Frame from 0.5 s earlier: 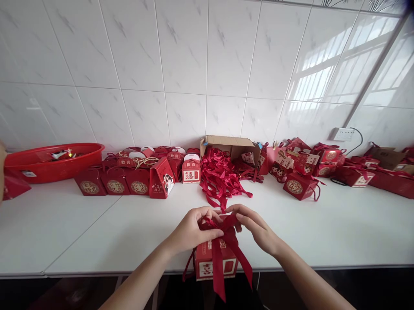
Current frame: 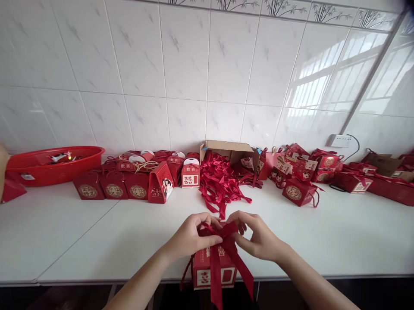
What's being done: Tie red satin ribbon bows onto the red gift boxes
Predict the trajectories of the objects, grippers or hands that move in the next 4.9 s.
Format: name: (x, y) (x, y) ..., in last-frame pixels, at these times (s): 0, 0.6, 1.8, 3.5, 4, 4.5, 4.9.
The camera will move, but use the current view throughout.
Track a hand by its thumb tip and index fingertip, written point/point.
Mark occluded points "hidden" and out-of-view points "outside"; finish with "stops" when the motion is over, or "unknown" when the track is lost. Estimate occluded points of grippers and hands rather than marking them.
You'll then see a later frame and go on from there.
red gift box with cream label: (213, 265) (217, 265) (222, 265) (311, 180) stops
red handle strap with gold stud: hidden hidden hidden hidden hidden (249, 171) (235, 165)
left hand: (223, 240)/(219, 232) (224, 235)/(207, 240) (225, 229)/(217, 242) (204, 233)/(201, 237) unknown
right hand: (237, 236)/(230, 232) (232, 223)/(232, 221) (228, 221)/(225, 217) (270, 194)/(269, 188) (242, 182)/(236, 177) (248, 167)/(247, 167) (233, 147)/(233, 143)

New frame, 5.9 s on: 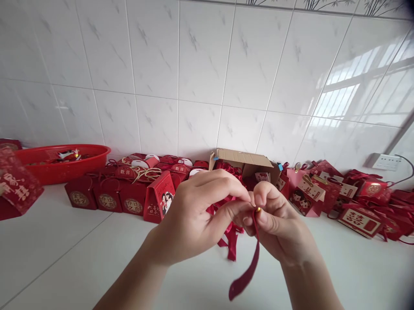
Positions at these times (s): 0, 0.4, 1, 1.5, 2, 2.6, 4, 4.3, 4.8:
red handle strap with gold stud: (255, 258) (248, 238) (314, 259) (264, 257) hidden hidden (239, 182) (229, 189) (226, 188)
red floral gift box with gold characters: (16, 185) (16, 185) (130, 228) (152, 238) (222, 220) (252, 211) (275, 197) (264, 206) (260, 206)
left hand: (246, 202)/(252, 211) (244, 196)/(245, 198) (151, 167)/(143, 173) (157, 199)/(165, 182) (220, 179)/(215, 151) (238, 174)/(234, 184) (239, 186)/(231, 178) (216, 171)/(210, 167) (232, 198)/(227, 169)
right hand: (257, 214)/(261, 210) (252, 203)/(258, 200) (337, 220)/(346, 214) (262, 237)/(271, 231) (223, 200)/(224, 201) (254, 187)/(258, 186) (263, 181)/(280, 193) (245, 203)/(265, 206) (241, 216)/(259, 219)

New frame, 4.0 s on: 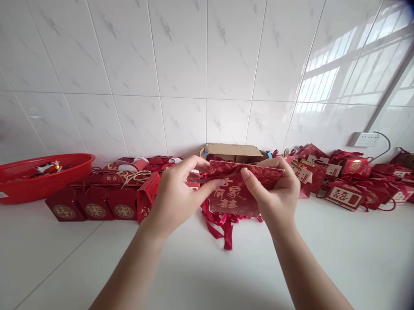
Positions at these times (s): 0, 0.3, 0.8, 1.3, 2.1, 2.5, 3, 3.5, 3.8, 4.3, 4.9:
red handle strap with gold stud: (221, 176) (209, 184) (206, 183) (218, 204) (216, 210) (209, 219) (208, 230) (203, 236) (203, 235) (212, 223) (212, 220)
red floral gift box with gold characters: (236, 188) (227, 198) (228, 198) (230, 198) (229, 199) (224, 202) (219, 205) (217, 211) (215, 208) (210, 205) (208, 204)
left hand: (222, 180)/(214, 172) (192, 167)/(185, 164) (213, 193)/(204, 164) (215, 199)/(228, 186) (213, 197)/(228, 197) (212, 196)/(224, 203) (214, 208)/(225, 206) (215, 216)/(222, 216) (212, 214)/(220, 218) (206, 212)/(223, 211) (206, 207)/(217, 214)
right hand: (244, 172)/(261, 181) (228, 196)/(246, 196) (224, 209)/(240, 209) (231, 204)/(247, 204) (231, 207)/(247, 207) (229, 213)/(245, 209) (229, 219)/(241, 213) (227, 226)/(240, 217) (228, 224)/(239, 215) (227, 218)/(237, 215) (225, 216)/(236, 214)

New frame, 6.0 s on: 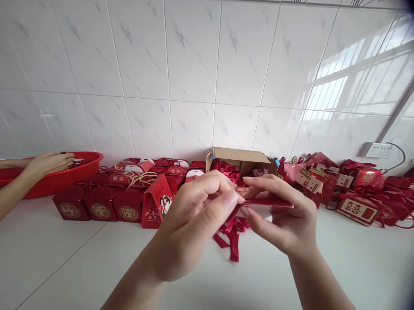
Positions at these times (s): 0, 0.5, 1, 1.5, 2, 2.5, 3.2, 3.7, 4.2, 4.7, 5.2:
red handle strap with gold stud: (231, 215) (225, 219) (226, 220) (231, 211) (230, 187) hidden hidden hidden hidden hidden hidden
red floral gift box with gold characters: (256, 203) (257, 209) (257, 210) (259, 208) (237, 210) hidden (242, 235) (252, 205) (329, 223) stops
left hand: (234, 189)/(244, 212) (222, 184)/(245, 212) (229, 186)/(249, 215) (233, 182)/(248, 182) (224, 173)/(234, 180) (230, 181)/(233, 175) (237, 191)/(239, 175) (226, 176)/(218, 157) (213, 171)/(205, 151) (214, 168)/(205, 154) (206, 166)/(198, 150)
right hand: (245, 209)/(247, 183) (241, 210)/(240, 197) (242, 210)/(245, 203) (246, 206)/(253, 207) (238, 192)/(246, 194) (230, 202)/(228, 193) (230, 206)/(233, 208) (253, 186)/(251, 184) (338, 162)/(344, 160) (248, 194)/(250, 190) (255, 194)/(253, 191)

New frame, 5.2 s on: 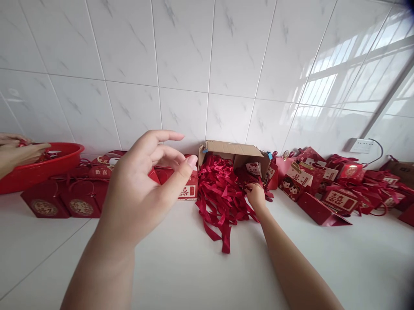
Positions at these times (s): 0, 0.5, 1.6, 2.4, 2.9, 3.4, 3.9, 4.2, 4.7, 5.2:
red handle strap with gold stud: (250, 187) (246, 204) (237, 244) (234, 217) (249, 212) (223, 212) (214, 215) (212, 212) (241, 195) (232, 200)
red gift box with wedding couple picture: (136, 198) (136, 198) (136, 198) (136, 198) (136, 198) (136, 198) (142, 201) (154, 201) (225, 199) (234, 201)
left hand: (196, 160)/(187, 142) (210, 175)/(220, 169) (244, 219)/(254, 231) (239, 194)/(240, 205) (235, 199)/(238, 206) (227, 193)/(224, 199) (152, 178)/(136, 174) (155, 180)/(149, 164) (218, 165)/(212, 169) (228, 176)/(225, 181)
right hand: (247, 188)/(245, 185) (249, 189)/(255, 181) (251, 236)/(259, 227) (242, 206)/(255, 203) (244, 216)/(249, 211) (231, 205)/(232, 199) (233, 201)/(234, 197) (227, 203)/(228, 201) (241, 195)/(243, 194) (244, 190)/(245, 189)

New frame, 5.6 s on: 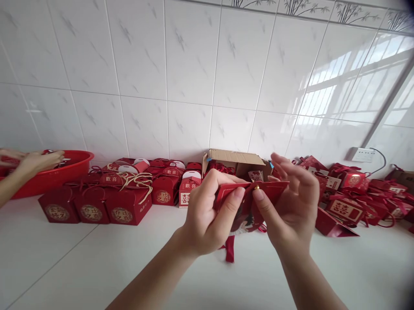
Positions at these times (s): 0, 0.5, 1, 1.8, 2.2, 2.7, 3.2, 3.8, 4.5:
red handle strap with gold stud: (245, 207) (247, 186) (239, 192) (220, 212) (224, 208) (224, 209) (226, 214) (233, 214) (236, 198)
red gift box with wedding couple picture: (246, 205) (258, 196) (263, 198) (251, 207) (259, 204) (261, 204) (261, 204) (259, 209) (264, 210)
left hand: (241, 193)/(244, 193) (234, 192)/(224, 183) (227, 204)/(221, 202) (217, 194)/(235, 191) (234, 206)/(250, 200) (233, 206)/(249, 201) (237, 212)/(255, 210) (236, 224)/(257, 197) (240, 200)/(247, 185)
right hand: (257, 191)/(273, 173) (267, 179)/(284, 181) (263, 182)/(281, 183) (245, 219)/(259, 220) (249, 216)/(264, 216) (250, 216)/(267, 215) (253, 218)/(268, 216) (255, 217)/(276, 219) (252, 211)/(275, 208)

